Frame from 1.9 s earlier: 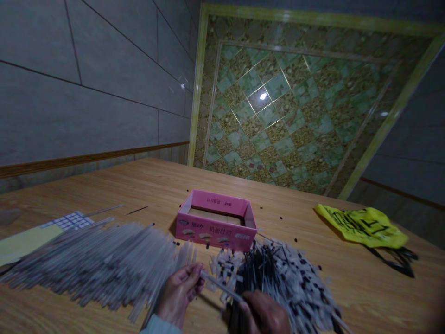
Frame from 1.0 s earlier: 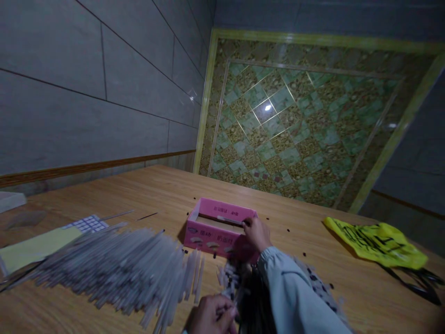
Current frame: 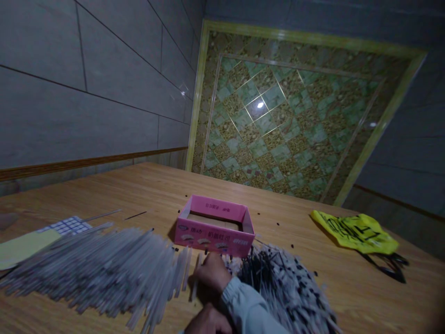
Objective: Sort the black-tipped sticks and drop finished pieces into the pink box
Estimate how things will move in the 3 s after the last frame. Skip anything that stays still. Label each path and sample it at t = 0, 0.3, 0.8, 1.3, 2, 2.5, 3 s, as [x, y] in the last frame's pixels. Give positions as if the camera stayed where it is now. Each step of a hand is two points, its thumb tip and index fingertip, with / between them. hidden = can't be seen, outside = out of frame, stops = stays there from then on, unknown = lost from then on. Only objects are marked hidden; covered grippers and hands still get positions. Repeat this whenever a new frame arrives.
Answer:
clear plastic sleeve: [195, 276] [225, 279] [207, 276] [204, 273] [202, 273] [202, 272] [204, 277]
left hand: outside [216, 276]/[220, 284] [212, 275]/[212, 274] [210, 273]/[208, 270] [208, 270]/[207, 270] [208, 270]/[208, 271] [205, 269]/[205, 268]
right hand: [199, 271]/[198, 271] [227, 275]/[230, 283] [236, 288]/[228, 288] [222, 287]/[217, 287] [245, 279]/[242, 277] [234, 281]/[233, 286] [220, 304]/[220, 305]

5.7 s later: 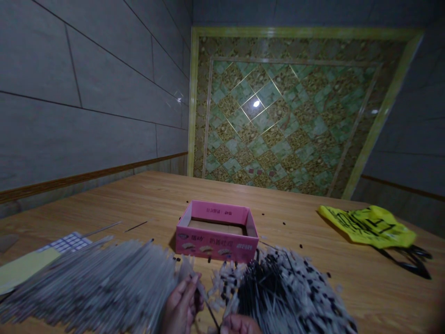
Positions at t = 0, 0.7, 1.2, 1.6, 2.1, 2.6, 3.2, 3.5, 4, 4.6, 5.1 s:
clear plastic sleeve: [200, 288] [206, 288] [202, 287] [204, 288] [204, 289] [206, 289] [205, 289] [206, 287] [205, 286] [210, 290] [209, 291]
left hand: [201, 278]/[201, 276] [206, 282]/[206, 283] [196, 284]/[200, 279] [197, 284]/[201, 280] [197, 285]/[201, 281] [199, 286]/[202, 280] [200, 286]/[203, 281] [202, 286]/[204, 281] [214, 283]/[211, 287] [218, 287]/[214, 292] [217, 286]/[214, 291]

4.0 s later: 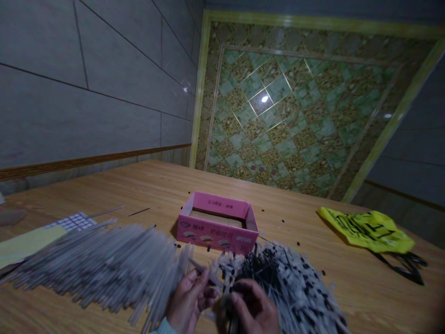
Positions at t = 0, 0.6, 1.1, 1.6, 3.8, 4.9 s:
clear plastic sleeve: [205, 273] [210, 277] [209, 278] [208, 278] [208, 278] [236, 299]
left hand: [214, 270]/[211, 274] [218, 275]/[213, 279] [217, 274]/[213, 278] [217, 275]/[213, 280] [215, 275]/[214, 283] [231, 315]/outside
right hand: [233, 293]/[234, 289] [233, 296]/[232, 296] stops

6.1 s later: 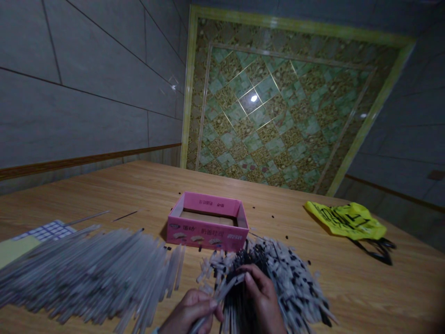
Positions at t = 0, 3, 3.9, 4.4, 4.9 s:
clear plastic sleeve: [179, 267] [175, 268] [200, 280] [194, 276] [193, 276]
right hand: [245, 273]/[238, 270] [182, 278]/[186, 275] [232, 290]/[231, 285] [242, 279]/[240, 278] outside/[219, 310]

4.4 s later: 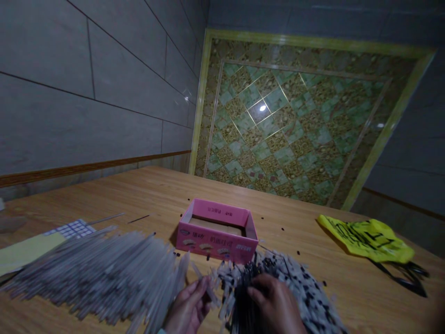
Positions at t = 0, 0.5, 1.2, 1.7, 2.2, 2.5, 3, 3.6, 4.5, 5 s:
left hand: [211, 282]/[210, 279] [203, 278]/[204, 274] [211, 281]/[212, 281] [200, 280]/[203, 279] [197, 284]/[199, 277] [198, 283]/[200, 276] [199, 283]/[201, 277] [204, 281]/[204, 279] [203, 283]/[203, 278] [209, 282]/[206, 281]
right hand: [252, 292]/[250, 292] outside/[229, 323] [222, 318]/[231, 316] [232, 291]/[231, 294] [237, 330]/[230, 321] [239, 321]/[234, 318] [237, 327]/[231, 322] [230, 309]/[230, 308] [236, 305]/[234, 292] [236, 301]/[234, 293]

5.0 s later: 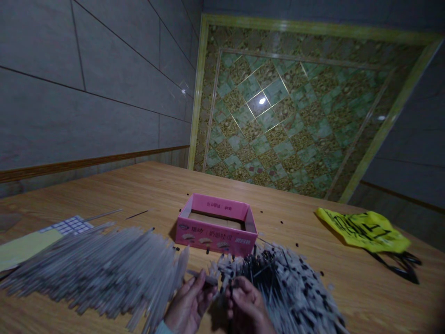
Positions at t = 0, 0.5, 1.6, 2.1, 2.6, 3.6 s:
left hand: [208, 276]/[206, 275] [214, 276]/[213, 279] stops
right hand: [235, 294]/[234, 287] [227, 297]/[228, 294] [230, 296]/[228, 293] [227, 294]/[227, 297] [228, 293]/[227, 311] [235, 271]/[231, 272]

